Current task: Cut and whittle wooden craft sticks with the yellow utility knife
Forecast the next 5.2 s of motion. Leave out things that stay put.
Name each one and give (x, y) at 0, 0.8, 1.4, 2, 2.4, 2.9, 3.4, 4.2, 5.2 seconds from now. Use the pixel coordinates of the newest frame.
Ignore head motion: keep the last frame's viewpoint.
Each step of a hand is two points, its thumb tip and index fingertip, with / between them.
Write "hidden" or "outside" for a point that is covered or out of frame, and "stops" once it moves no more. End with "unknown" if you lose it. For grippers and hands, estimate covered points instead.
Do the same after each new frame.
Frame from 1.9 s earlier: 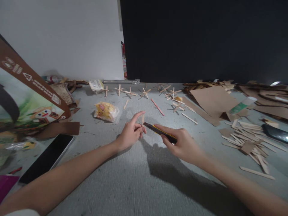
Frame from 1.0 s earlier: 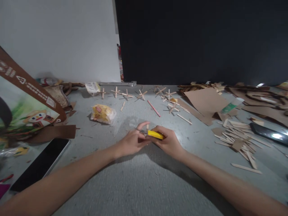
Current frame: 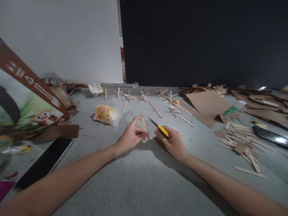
yellow utility knife: (162, 130) (164, 128) (166, 129) (170, 128) (172, 126) (163, 123) (163, 128) stops
notched wooden craft stick: (144, 126) (148, 134) (150, 135) (150, 134) (151, 133) (141, 124) (137, 126) stops
wooden craft stick: (186, 121) (186, 121) (186, 121) (186, 121) (186, 121) (186, 121) (192, 124) (168, 124) (155, 140)
left hand: (152, 133)/(144, 116) (150, 136)/(149, 139) (149, 133)/(143, 139) (150, 133)/(142, 138) (147, 131)/(141, 137) (138, 126)/(136, 133) (133, 126)/(132, 133) (148, 139)/(151, 143) (153, 145)/(156, 138)
right hand: (154, 131)/(157, 136) (153, 132)/(159, 138) (150, 133)/(160, 140) (151, 133)/(163, 140) (156, 130)/(160, 135) (158, 127)/(156, 125) (170, 120)/(169, 116) (165, 123)/(167, 129) (157, 114)/(157, 113)

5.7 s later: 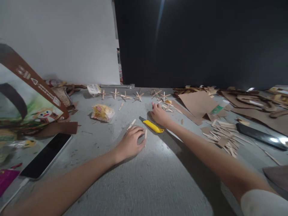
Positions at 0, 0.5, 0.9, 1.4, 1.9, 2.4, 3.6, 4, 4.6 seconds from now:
wooden craft stick: (146, 134) (146, 135) (145, 132) (145, 131) (146, 134) (155, 119) (175, 122) stops
wooden craft stick: hidden hidden hidden hidden hidden hidden hidden (213, 125) (164, 141)
left hand: (145, 140)/(147, 136) (141, 135)/(141, 139) (137, 131)/(138, 136) (140, 131)/(142, 136) (145, 135)/(145, 138) (142, 132)/(144, 126) (141, 134)/(143, 127) (141, 134)/(143, 127) (129, 127)/(130, 124)
right hand: (152, 111)/(151, 107) (149, 130)/(148, 131) (148, 134)/(149, 137) (150, 129)/(151, 134) (150, 128)/(153, 134) (160, 115)/(161, 122) unknown

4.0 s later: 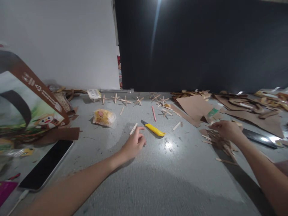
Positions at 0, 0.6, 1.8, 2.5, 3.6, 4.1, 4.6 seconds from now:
pink pencil: (154, 113) (154, 113) (152, 111) (165, 132) (168, 138) (170, 141) (170, 142)
wooden craft stick: (212, 127) (168, 144) (149, 141) (148, 142) (145, 143) (148, 143) (147, 144)
wooden craft stick: hidden hidden hidden (152, 141) (155, 134) stops
left hand: (144, 138)/(146, 130) (132, 131)/(133, 128) (150, 148)/(149, 147) (150, 151)/(148, 135) (148, 150)/(141, 151) (147, 153)/(141, 149) (147, 153)/(139, 150)
right hand: (210, 125)/(213, 131) (155, 136)/(160, 145) (154, 115)/(151, 112) (165, 134)/(165, 137) (162, 136)/(155, 137) (158, 140)/(152, 142) (156, 142)/(152, 144)

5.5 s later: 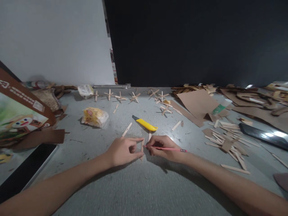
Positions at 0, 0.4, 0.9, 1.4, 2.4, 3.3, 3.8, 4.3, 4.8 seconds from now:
pink pencil: (166, 149) (167, 150) (166, 150) (167, 151) (167, 149) (167, 151) (167, 151) (172, 143) (172, 143)
wooden craft stick: (142, 146) (143, 147) (143, 147) (143, 147) (143, 147) (143, 146) (143, 147) (143, 144) (143, 140)
left hand: (140, 153)/(128, 156) (141, 156)/(130, 156) (141, 155)/(131, 157) (141, 156)/(131, 157) (141, 156)/(131, 157) (141, 156)/(131, 156) (142, 158)/(132, 156) (141, 148)/(142, 141) (137, 140)/(140, 141)
right hand: (148, 151)/(151, 152) (149, 152)/(150, 153) (148, 152)/(150, 152) (148, 153)/(151, 154) (149, 152)/(151, 153) (149, 153)/(151, 154) (149, 152)/(151, 154) (153, 136)/(157, 140) (153, 135)/(155, 139)

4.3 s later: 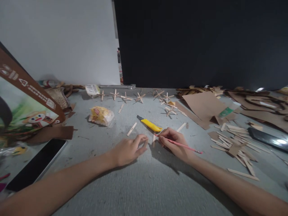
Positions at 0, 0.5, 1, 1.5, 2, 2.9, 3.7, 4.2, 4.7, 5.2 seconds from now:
pink pencil: (177, 143) (177, 143) (176, 143) (176, 143) (177, 144) (175, 143) (174, 145) (173, 145) (170, 148) (171, 148)
left hand: (146, 147)/(147, 141) (141, 139)/(145, 140) (143, 146)/(146, 146) (141, 139)/(141, 141) (138, 140)/(139, 142) (140, 138)/(142, 138) (145, 146)/(151, 136) (140, 144)/(145, 124) (146, 150)/(147, 126) (147, 153)/(147, 127)
right hand: (158, 136)/(161, 140) (158, 135)/(160, 139) (158, 136)/(159, 139) (158, 135)/(160, 140) (158, 136)/(159, 139) (157, 136)/(160, 141) (156, 140)/(156, 142) (156, 141)/(153, 140) (155, 145)/(153, 148) (153, 146)/(154, 148)

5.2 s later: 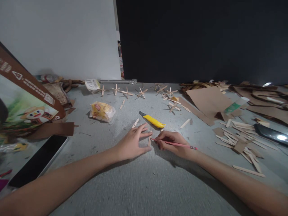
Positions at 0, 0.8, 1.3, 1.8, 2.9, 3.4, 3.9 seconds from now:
left hand: (150, 149)/(149, 123) (150, 149)/(149, 122) (150, 149)/(149, 122) (150, 149)/(148, 122) (150, 149)/(149, 123) (142, 147)/(156, 131) (137, 137)/(147, 139)
right hand: (157, 142)/(157, 145) (156, 144)/(158, 147) (156, 145)/(158, 148) (156, 144)/(160, 147) (155, 143)/(159, 146) (161, 141)/(157, 142) (162, 136)/(158, 136)

